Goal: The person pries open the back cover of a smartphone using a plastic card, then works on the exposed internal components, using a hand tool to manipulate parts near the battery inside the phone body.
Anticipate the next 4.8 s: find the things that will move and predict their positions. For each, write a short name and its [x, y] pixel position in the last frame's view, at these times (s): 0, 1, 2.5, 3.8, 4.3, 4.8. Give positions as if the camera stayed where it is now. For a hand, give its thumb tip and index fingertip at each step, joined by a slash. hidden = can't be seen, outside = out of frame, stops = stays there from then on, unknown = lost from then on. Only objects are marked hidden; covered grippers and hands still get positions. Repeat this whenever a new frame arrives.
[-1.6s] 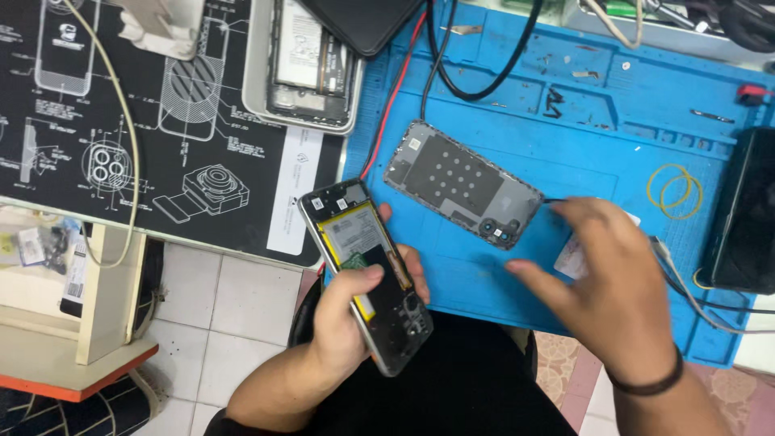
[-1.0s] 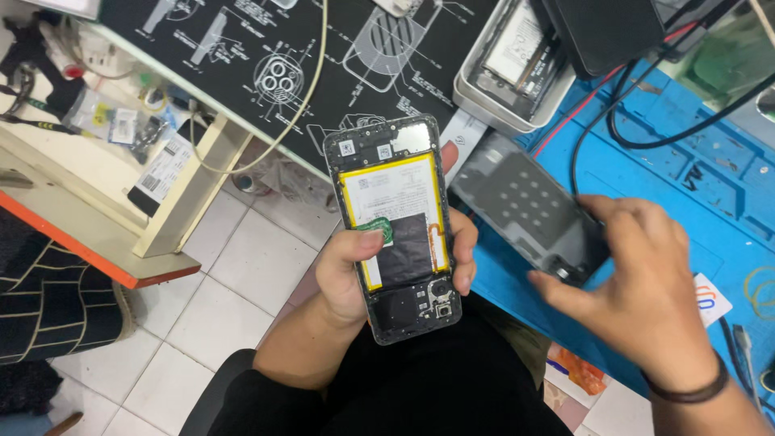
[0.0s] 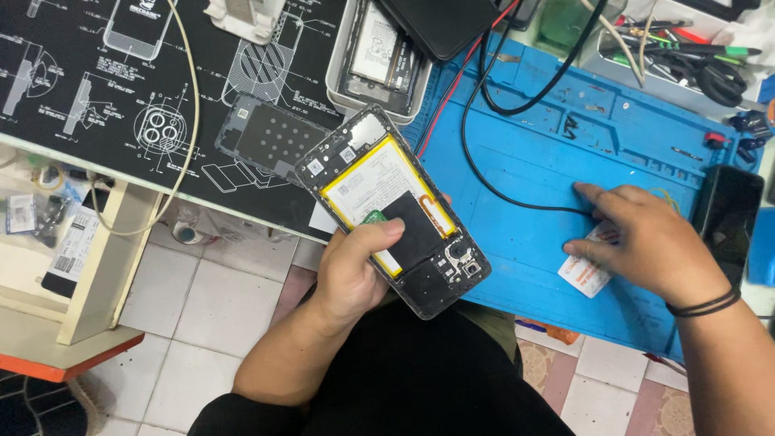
opened smartphone body with exposed battery: [392, 212] [377, 223] [547, 252] [545, 245] [555, 240] [570, 220]
white plastic disassembly card: [596, 258] [321, 72] stops
left hand: [390, 225]/[428, 190] [384, 235]/[373, 161] [477, 282]/[469, 222] [491, 273]/[501, 193] [519, 269]/[509, 162] [545, 218]/[510, 146]
right hand: [571, 251]/[581, 193] [450, 88]/[458, 90] [530, 287]/[522, 191] [688, 64]/[694, 40] unknown

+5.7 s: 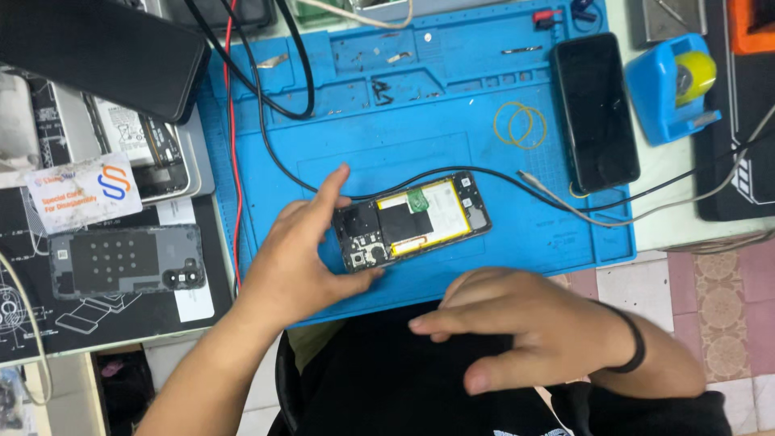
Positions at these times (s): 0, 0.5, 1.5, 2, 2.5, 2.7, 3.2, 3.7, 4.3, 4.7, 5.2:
slim dark precision screwdriver: hidden hidden hidden hidden outside outside [480, 154] [411, 184] [383, 191] [365, 197] [362, 199]
left hand: [372, 278]/[341, 163] [377, 258]/[341, 185] [382, 248]/[343, 179] [381, 250]/[346, 183] [381, 249]/[346, 181] [381, 252]/[345, 183] [381, 268]/[336, 178] [388, 268]/[330, 176] [386, 268]/[328, 176] [387, 272]/[327, 177] [388, 273]/[335, 180]
right hand: [460, 381]/[412, 316] outside outside outside outside outside [505, 146]/[499, 127] [418, 183]/[417, 174] [402, 194]/[421, 189] [396, 203]/[387, 180] [397, 209]/[364, 182]

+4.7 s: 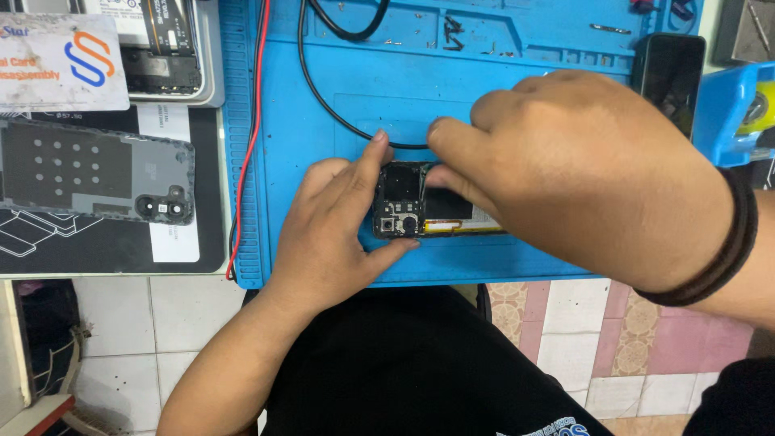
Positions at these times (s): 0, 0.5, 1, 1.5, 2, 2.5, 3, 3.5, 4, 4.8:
slim dark precision screwdriver: [430, 166] [428, 168] [482, 169] [455, 154] [434, 155] [392, 154] hidden hidden hidden [393, 163]
left hand: [413, 251]/[382, 131] [415, 252]/[389, 137] [411, 223]/[391, 156] [417, 253]/[362, 123] [416, 250]/[359, 124] [414, 248]/[361, 124] [413, 247]/[360, 123] [415, 246]/[361, 125] [412, 249]/[365, 133] [413, 248]/[354, 123]
right hand: [466, 181]/[463, 152] [464, 188]/[440, 149] [480, 177]/[488, 154] [441, 158]/[452, 143] [426, 157]/[437, 147] [400, 155]/[436, 147] [402, 159]/[425, 138] [412, 166]/[441, 149] [429, 179]/[392, 144] [429, 181]/[421, 161]

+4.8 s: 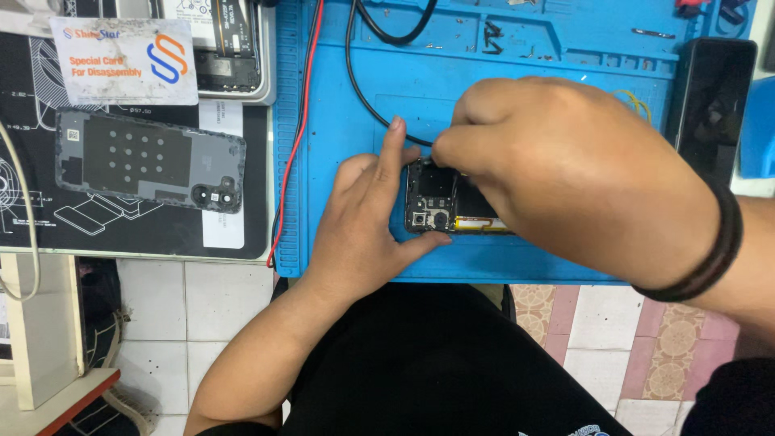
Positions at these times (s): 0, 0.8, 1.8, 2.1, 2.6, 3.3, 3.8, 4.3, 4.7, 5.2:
slim dark precision screwdriver: [431, 157] hidden hidden [505, 183] [516, 188] [440, 186] [481, 201] [506, 222] [482, 231] hidden
left hand: [444, 245]/[395, 120] [447, 242]/[397, 121] [446, 244]/[397, 120] [447, 245]/[400, 119] [449, 244]/[402, 121] [448, 245]/[399, 122] [449, 244]/[402, 122] [444, 241]/[411, 125] stops
right hand: [465, 176]/[459, 156] [442, 181]/[474, 171] [455, 207]/[446, 174] [516, 191]/[519, 176] [515, 195]/[532, 182] [506, 208]/[482, 195] [521, 224]/[511, 209] [517, 232]/[528, 218] [520, 268]/[515, 255] [520, 266]/[457, 231]

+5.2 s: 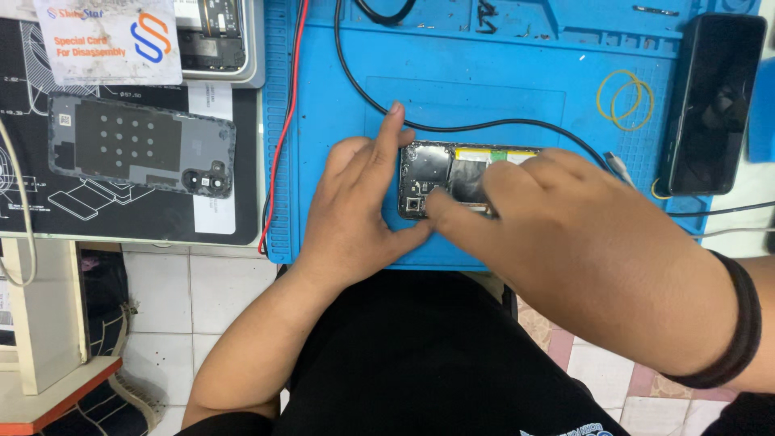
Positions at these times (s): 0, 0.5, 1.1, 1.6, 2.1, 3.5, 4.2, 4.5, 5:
slim dark precision screwdriver: hidden hidden [477, 211] [474, 208] [465, 210] hidden [449, 209] [434, 205] [421, 208]
right hand: [509, 247]/[445, 211] [489, 256]/[461, 211] [497, 232]/[495, 208] [481, 226]/[487, 203] [473, 229]/[482, 209] [474, 232]/[425, 203] [471, 237]/[463, 211] [452, 218]/[454, 196] [436, 225]/[459, 216]

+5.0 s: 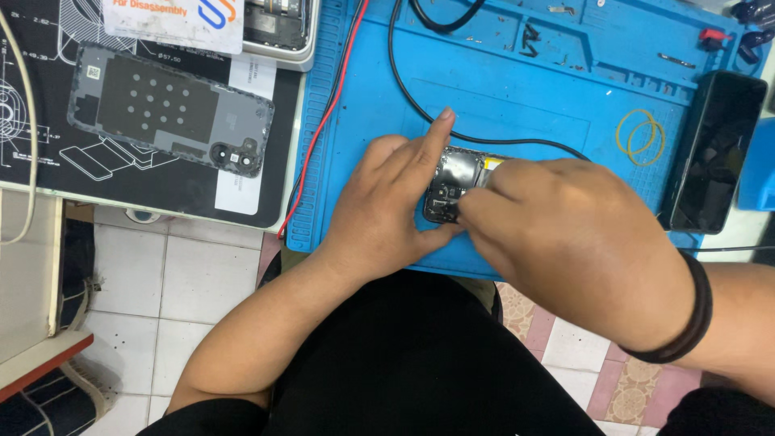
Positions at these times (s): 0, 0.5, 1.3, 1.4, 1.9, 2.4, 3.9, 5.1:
slim dark precision screwdriver: [457, 213] hidden hidden hidden hidden [512, 190] [525, 171] [512, 185]
right hand: [469, 231]/[494, 225] [484, 222]/[456, 210] [480, 234]/[448, 212] [474, 232]/[451, 202] [473, 246]/[453, 210] [523, 207]/[518, 185] [527, 162]/[533, 160] [513, 179]/[538, 170]

